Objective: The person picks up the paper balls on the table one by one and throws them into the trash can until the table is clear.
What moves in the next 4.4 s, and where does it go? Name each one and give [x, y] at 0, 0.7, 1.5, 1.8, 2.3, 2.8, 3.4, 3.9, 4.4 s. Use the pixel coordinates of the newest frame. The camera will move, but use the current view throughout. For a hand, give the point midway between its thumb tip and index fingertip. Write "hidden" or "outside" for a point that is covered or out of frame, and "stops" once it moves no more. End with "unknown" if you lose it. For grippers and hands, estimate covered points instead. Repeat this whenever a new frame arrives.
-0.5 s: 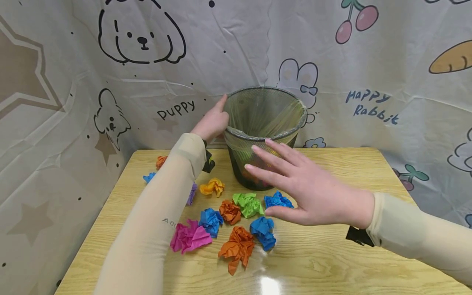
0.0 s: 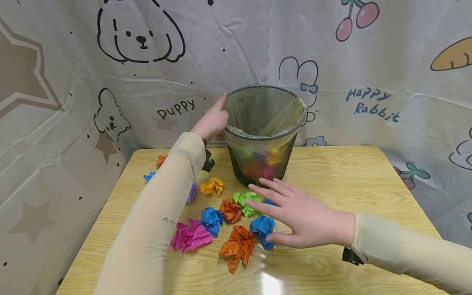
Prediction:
blue crumpled paper ball: [263, 230] [263, 233] [265, 237] [264, 236] [264, 235] [264, 235] [265, 222] [269, 195] [269, 173]
right hand: [250, 218] [252, 231] [254, 238] [255, 236] [257, 236] [257, 236] [260, 223] [265, 199] [264, 176]

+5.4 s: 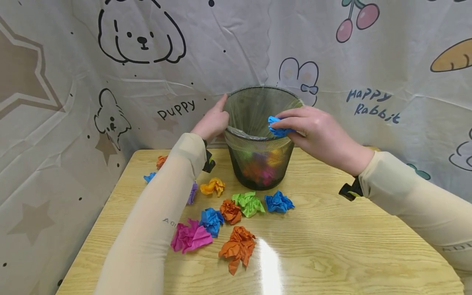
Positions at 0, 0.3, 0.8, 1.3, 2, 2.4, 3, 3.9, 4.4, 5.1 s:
blue crumpled paper ball: [279, 127] [283, 110] [281, 96] [275, 99] [263, 135] stops
right hand: [272, 130] [274, 115] [272, 99] [267, 101] [258, 102] [256, 101] [257, 112] [252, 170] [246, 222] [230, 249]

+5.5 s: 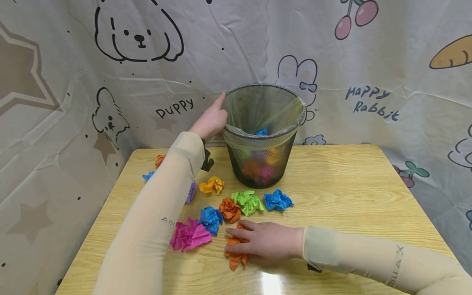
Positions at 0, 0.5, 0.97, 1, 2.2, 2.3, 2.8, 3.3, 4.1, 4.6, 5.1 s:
large orange crumpled paper ball: [237, 248] [241, 250] [245, 250] [245, 250] [251, 245] [253, 239] [256, 220] [265, 189] [284, 131] [284, 108] [278, 102]
right hand: [231, 249] [235, 255] [239, 250] [239, 250] [242, 241] [242, 236] [248, 214] [258, 186] [275, 130] [278, 107] [273, 100]

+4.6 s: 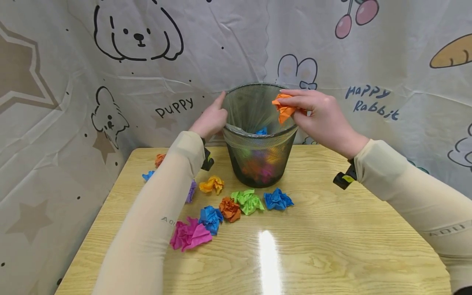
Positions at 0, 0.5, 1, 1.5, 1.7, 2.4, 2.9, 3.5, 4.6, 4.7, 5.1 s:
large orange crumpled paper ball: [285, 107] [278, 101] [269, 106] hidden hidden hidden hidden hidden hidden hidden hidden
right hand: [278, 107] [273, 100] [266, 102] [263, 101] [259, 101] [260, 117] [263, 138] [269, 163] [268, 198] stops

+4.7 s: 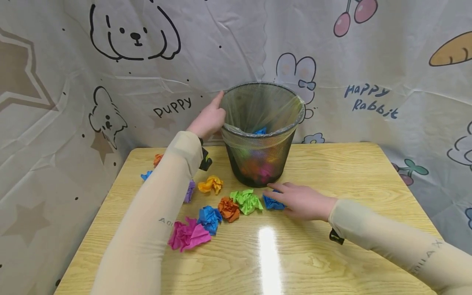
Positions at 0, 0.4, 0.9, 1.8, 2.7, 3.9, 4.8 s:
blue crumpled paper ball: [274, 201] [274, 203] [273, 206] [278, 206] [270, 203] [283, 133] [284, 90]
right hand: [265, 198] [264, 200] [265, 202] [272, 210] [262, 204] [274, 138] [272, 95]

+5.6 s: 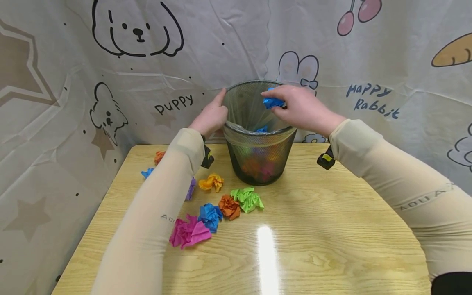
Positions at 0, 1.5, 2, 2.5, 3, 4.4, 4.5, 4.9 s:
blue crumpled paper ball: [273, 99] [265, 162] stops
green crumpled paper ball: [247, 199] [247, 199] [247, 199] [247, 199] [247, 199] [246, 204] [248, 207] [255, 210]
right hand: [261, 102] [257, 120] [255, 151] [249, 198] [248, 205] [240, 198] [241, 200] [246, 206]

